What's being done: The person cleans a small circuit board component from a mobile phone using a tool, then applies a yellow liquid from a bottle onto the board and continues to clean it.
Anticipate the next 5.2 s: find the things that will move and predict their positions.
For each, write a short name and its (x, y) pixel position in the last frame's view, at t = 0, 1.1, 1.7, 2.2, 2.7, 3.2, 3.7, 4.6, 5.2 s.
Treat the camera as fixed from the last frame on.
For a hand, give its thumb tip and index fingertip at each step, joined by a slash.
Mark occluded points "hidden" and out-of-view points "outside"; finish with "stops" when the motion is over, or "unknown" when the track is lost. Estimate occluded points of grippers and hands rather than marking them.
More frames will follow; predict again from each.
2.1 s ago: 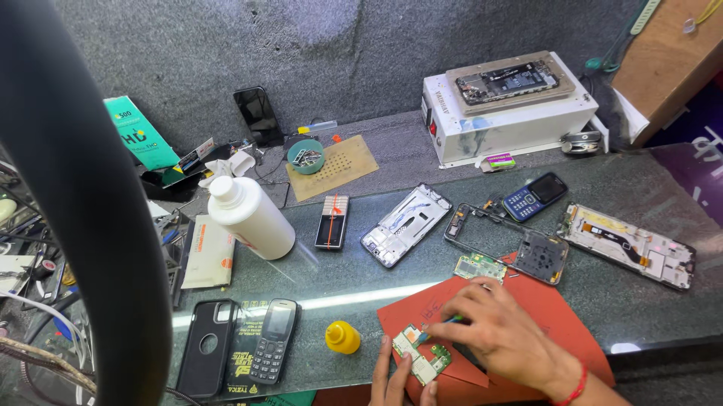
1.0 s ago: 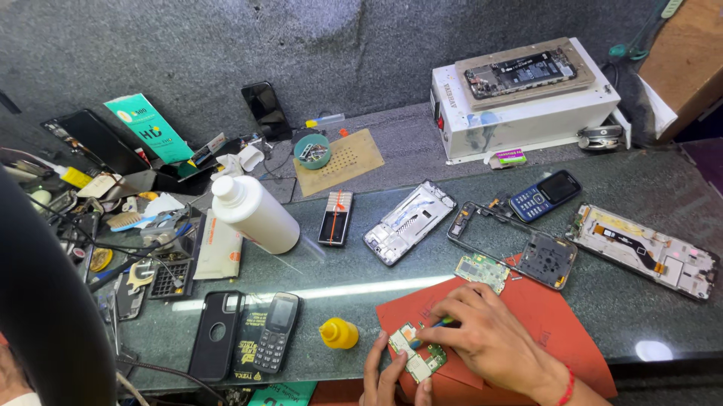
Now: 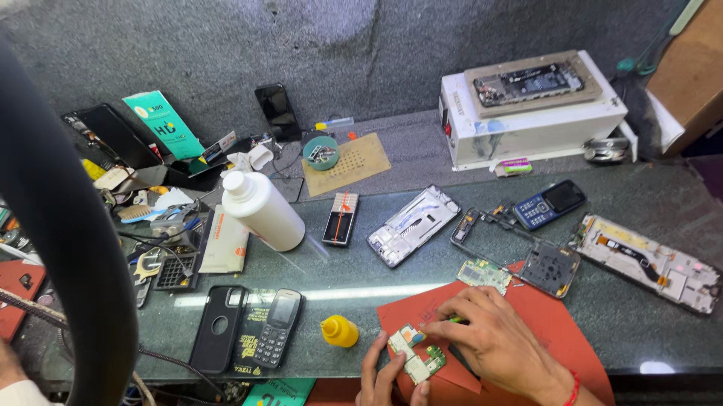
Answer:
green and blue toothbrush: (441, 327) (450, 323) (453, 323) (453, 322) (454, 324) (455, 324) (456, 324) (443, 332) (438, 329)
small yellow squeeze bottle: (339, 330) (362, 379) (361, 380) (360, 376) (358, 376) (363, 373) (364, 373) (339, 326) (341, 329)
left hand: (422, 380)/(398, 356) (358, 391)/(347, 369) (353, 394)/(348, 369) (359, 390)/(347, 368) (356, 390)/(348, 368) (359, 386)/(348, 362) (358, 388)/(354, 359) (355, 333)/(324, 319) (391, 376)/(355, 365)
right hand: (451, 338)/(428, 331) (455, 331)/(440, 317) (457, 330)/(445, 316) (457, 332)/(444, 317) (460, 336)/(445, 319) (460, 332)/(448, 318) (461, 333)/(448, 319) (452, 342)/(427, 333) (451, 339)/(422, 332)

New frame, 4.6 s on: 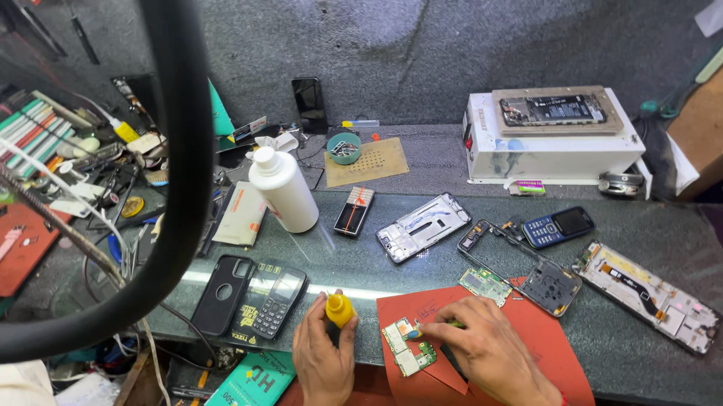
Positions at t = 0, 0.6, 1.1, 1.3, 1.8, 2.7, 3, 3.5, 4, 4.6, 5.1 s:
left hand: (354, 319)/(327, 300) (384, 363)/(352, 346) (428, 378)/(381, 328) (419, 383)/(381, 327) (415, 376)/(380, 336) (415, 381)/(385, 337) stops

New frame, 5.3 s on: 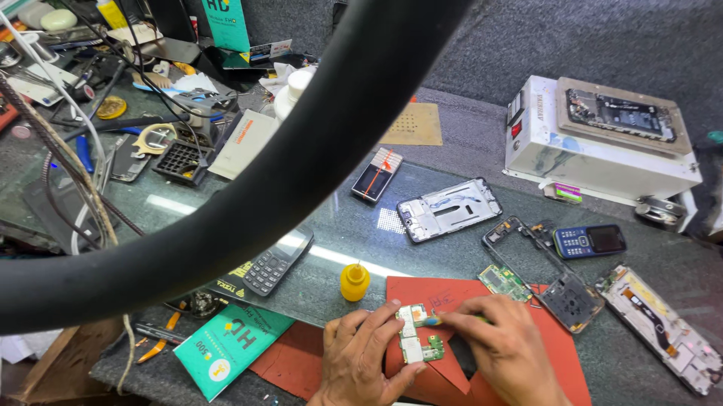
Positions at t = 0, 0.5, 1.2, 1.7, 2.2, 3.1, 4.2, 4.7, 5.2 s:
small green circuit board with silver shields: (417, 334) (420, 337) (422, 335) (424, 335) (423, 337) (424, 336) (434, 337) (427, 339) (424, 335)
left hand: (422, 369)/(399, 319) (424, 367)/(400, 322) (424, 365)/(401, 321) (427, 366)/(403, 322) (424, 367)/(401, 321) (427, 364)/(403, 321) outside/(417, 380) (423, 368)/(400, 326) (420, 364)/(399, 326)

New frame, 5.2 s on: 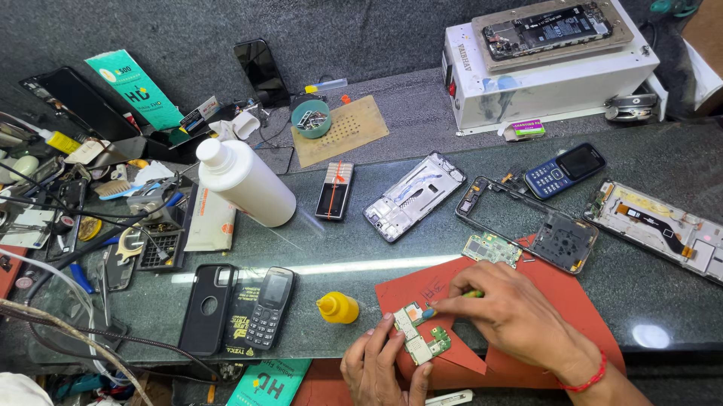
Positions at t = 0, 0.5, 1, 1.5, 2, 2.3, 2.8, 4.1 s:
small green circuit board with silver shields: (419, 335) (420, 335) (421, 335) (423, 334) (420, 331) (417, 331) (418, 326) (426, 321)
green and blue toothbrush: (453, 303) (452, 308) (442, 315) (451, 310) (455, 307) (453, 309) (442, 309) (445, 305)

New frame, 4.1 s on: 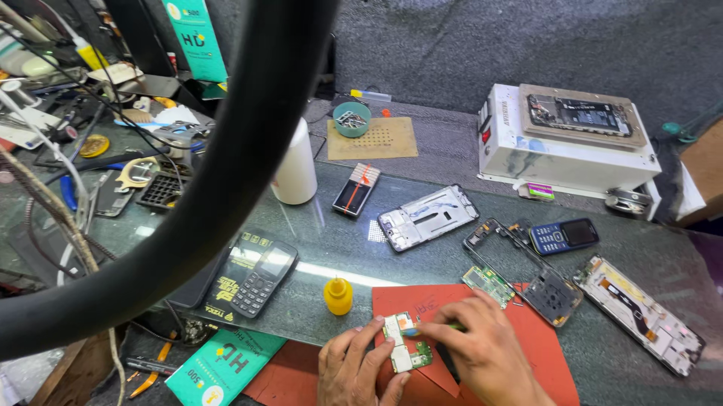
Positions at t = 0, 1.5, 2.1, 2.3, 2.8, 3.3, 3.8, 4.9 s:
green and blue toothbrush: (437, 328) (435, 329) (444, 317) (446, 321) (434, 347) (434, 354) (433, 336) (441, 336)
left hand: (405, 374)/(388, 341) (402, 373)/(387, 341) (432, 374)/(378, 321) (415, 362)/(387, 317) (393, 371)/(382, 329) (404, 371)/(385, 332) (336, 376)/(308, 344) (408, 370)/(388, 333)
right hand: (446, 338)/(422, 327) (445, 343)/(423, 327) (451, 330)/(433, 316) (453, 334)/(435, 321) (443, 356)/(421, 344) (446, 364)/(420, 353) (448, 348)/(426, 338) (451, 352)/(434, 339)

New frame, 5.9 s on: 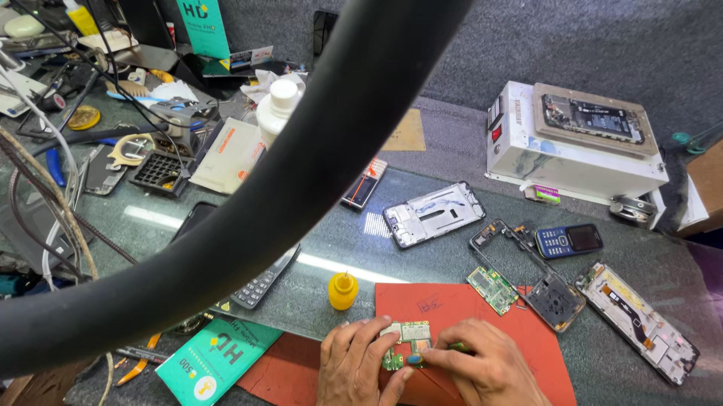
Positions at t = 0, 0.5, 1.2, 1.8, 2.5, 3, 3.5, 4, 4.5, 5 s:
green and blue toothbrush: (439, 352) (443, 343) (440, 362) (434, 373) (432, 374) (435, 384) (437, 382) (442, 369) (434, 374) (435, 349)
right hand: (445, 366)/(428, 352) (446, 353)/(429, 341) (455, 381)/(428, 358) (440, 395)/(419, 356) (430, 396)/(425, 363) (430, 405)/(419, 366) (429, 405)/(422, 366) (429, 388)/(425, 358) (433, 401)/(423, 362) (434, 370)/(426, 339)

